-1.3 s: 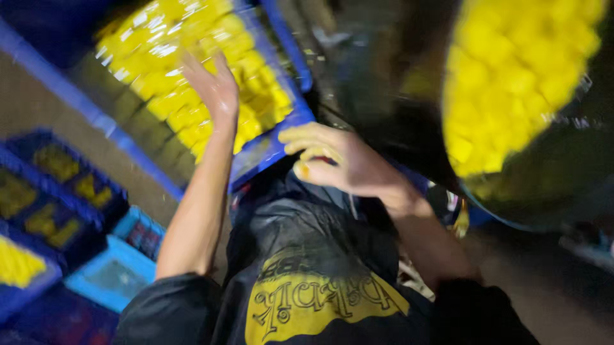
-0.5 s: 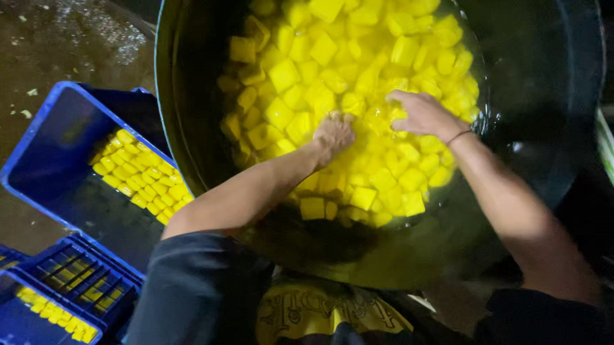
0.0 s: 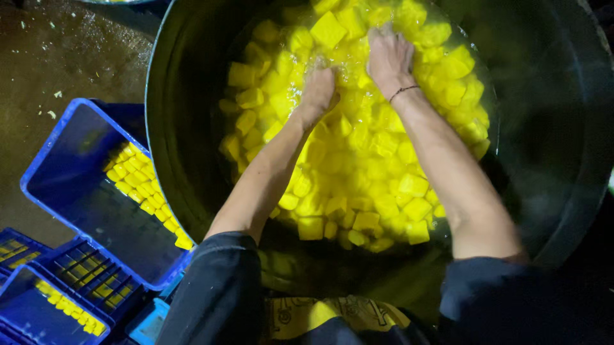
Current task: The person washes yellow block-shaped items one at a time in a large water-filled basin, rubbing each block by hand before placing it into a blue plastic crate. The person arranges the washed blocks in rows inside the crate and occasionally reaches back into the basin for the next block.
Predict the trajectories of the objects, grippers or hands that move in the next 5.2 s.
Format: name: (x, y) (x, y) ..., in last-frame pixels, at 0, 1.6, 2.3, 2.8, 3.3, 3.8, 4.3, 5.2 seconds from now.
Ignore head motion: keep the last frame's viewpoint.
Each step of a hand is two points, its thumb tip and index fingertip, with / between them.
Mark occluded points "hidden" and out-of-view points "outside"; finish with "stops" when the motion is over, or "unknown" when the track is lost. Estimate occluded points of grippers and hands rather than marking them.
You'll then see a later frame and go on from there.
bunch of yellow blocks: hidden (153, 114) (186, 204) (210, 203) hidden hidden hidden hidden
bunch of yellow blocks: hidden hidden hidden hidden hidden hidden (378, 117) (347, 90)
left hand: (340, 89)/(341, 65) (103, 111)/(120, 95) (183, 179)/(200, 159) (185, 194)/(204, 184) (164, 170)/(163, 166) (348, 170)/(358, 160) (327, 144)/(328, 134) (329, 69)/(338, 63)
right hand: (374, 47)/(369, 30) (343, 132)/(344, 109) (166, 233)/(141, 192) (203, 201)/(202, 179) (163, 227)/(161, 210) (381, 169)/(384, 142) (372, 110)/(369, 104) (359, 99)/(359, 84)

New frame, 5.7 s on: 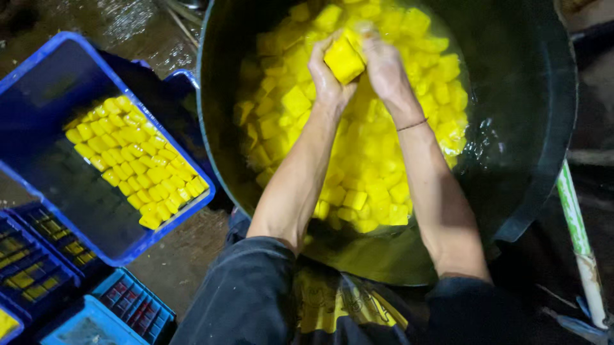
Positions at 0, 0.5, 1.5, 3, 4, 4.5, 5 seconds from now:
bunch of yellow blocks: (344, 58) (263, 124) (160, 208) hidden hidden hidden hidden
bunch of yellow blocks: hidden hidden hidden (381, 126) (366, 81) (343, 37) (265, 98)
right hand: (354, 45)/(352, 31) (304, 111)/(297, 93) (138, 200)/(150, 175) (376, 127)/(372, 124) (370, 85)/(375, 73) (347, 52)/(348, 49) (308, 99)/(307, 77)

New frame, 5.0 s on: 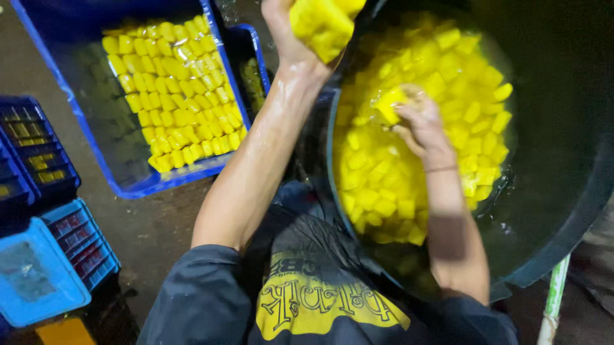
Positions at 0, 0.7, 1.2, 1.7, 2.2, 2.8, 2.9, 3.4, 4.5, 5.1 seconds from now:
bunch of yellow blocks: (341, 86) (227, 116) (222, 129) hidden hidden hidden hidden hidden hidden hidden
bunch of yellow blocks: hidden hidden hidden hidden hidden hidden hidden (426, 115) (303, 39) (215, 130)
right hand: (390, 103)/(394, 83) (209, 119)/(210, 102) (205, 120)/(223, 102) (308, 175)/(318, 153) (389, 177)/(390, 167) (414, 100)/(423, 94) (408, 98)/(416, 87) (432, 126)/(437, 114) (386, 154)/(385, 132) (195, 135)/(190, 117)

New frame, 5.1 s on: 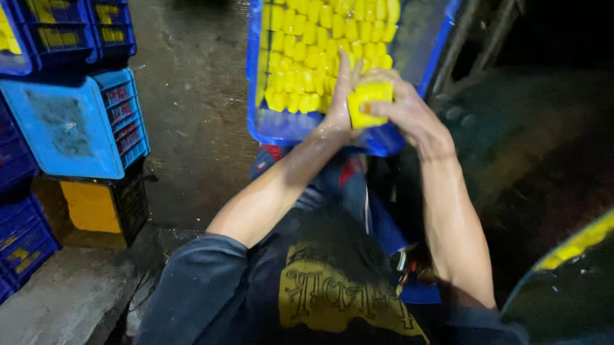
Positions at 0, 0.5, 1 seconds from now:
bunch of yellow blocks: (369, 103) (295, 85) hidden
left hand: (339, 59)/(372, 60) (307, 112)/(296, 84) (477, 83)/(481, 51)
right hand: (366, 112)/(361, 83) (283, 62)/(300, 43) (469, 227)/(496, 195)

